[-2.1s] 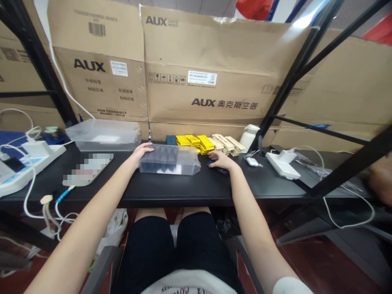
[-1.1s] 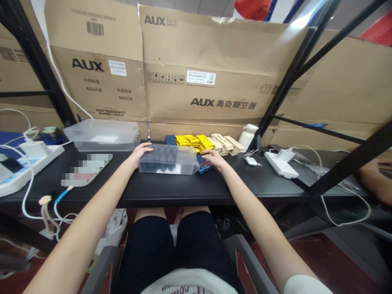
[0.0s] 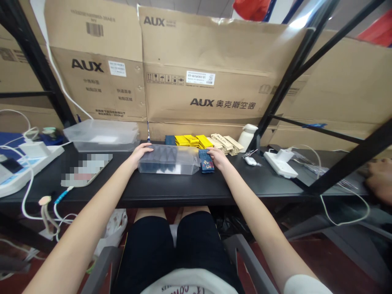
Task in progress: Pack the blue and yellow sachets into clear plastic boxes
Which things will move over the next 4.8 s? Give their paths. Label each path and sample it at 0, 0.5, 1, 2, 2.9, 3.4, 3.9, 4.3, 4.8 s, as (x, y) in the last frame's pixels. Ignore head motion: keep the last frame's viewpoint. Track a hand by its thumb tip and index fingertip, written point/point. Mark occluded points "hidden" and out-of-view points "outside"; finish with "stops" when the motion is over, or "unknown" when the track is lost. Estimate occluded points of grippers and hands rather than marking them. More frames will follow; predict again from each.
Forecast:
right hand: (206, 147)/(205, 147) (209, 146)/(208, 146) (208, 151)/(208, 148) (215, 145)/(216, 145) (211, 147)/(210, 147) stops

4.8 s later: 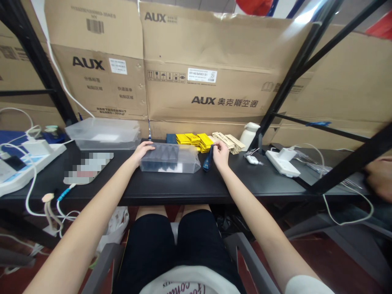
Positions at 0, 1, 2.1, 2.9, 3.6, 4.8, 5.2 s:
small stack of dark blue sachets: (208, 158) (207, 156) (205, 157) (205, 153) (206, 159) (209, 163) (207, 167)
right hand: (215, 146)/(212, 146) (215, 146)/(214, 146) (208, 149)/(208, 146) (199, 151)/(205, 145) (203, 155)/(203, 152) (204, 158)/(202, 157) (199, 162)/(198, 160)

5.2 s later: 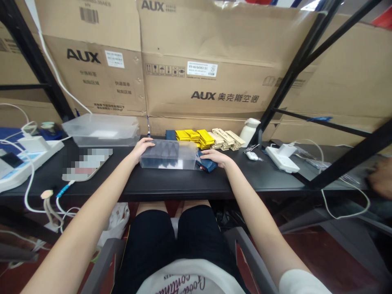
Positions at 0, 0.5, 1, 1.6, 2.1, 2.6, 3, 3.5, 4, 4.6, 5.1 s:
right hand: (198, 158)/(198, 156) (197, 157)/(197, 156) (199, 156)/(199, 153) (198, 151)/(196, 152) (198, 150)/(196, 151) (198, 158)/(195, 153) (199, 154)/(197, 152) (198, 151)/(195, 155) stops

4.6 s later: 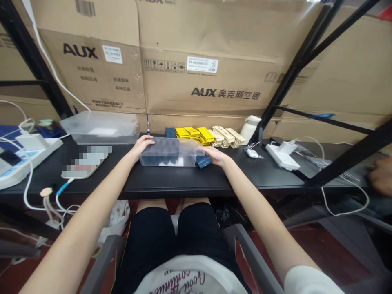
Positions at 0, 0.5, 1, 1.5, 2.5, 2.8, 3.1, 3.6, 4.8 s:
right hand: (196, 148)/(194, 151) (196, 150)/(193, 151) (196, 152)/(193, 150) (196, 155)/(193, 149) (197, 161)/(191, 152) (196, 155)/(191, 148) stops

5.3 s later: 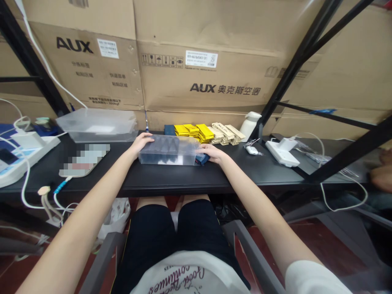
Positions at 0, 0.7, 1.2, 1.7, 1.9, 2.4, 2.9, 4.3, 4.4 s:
right hand: (193, 152)/(197, 151) (193, 150)/(196, 151) (193, 150)/(193, 150) (193, 149)/(191, 149) stops

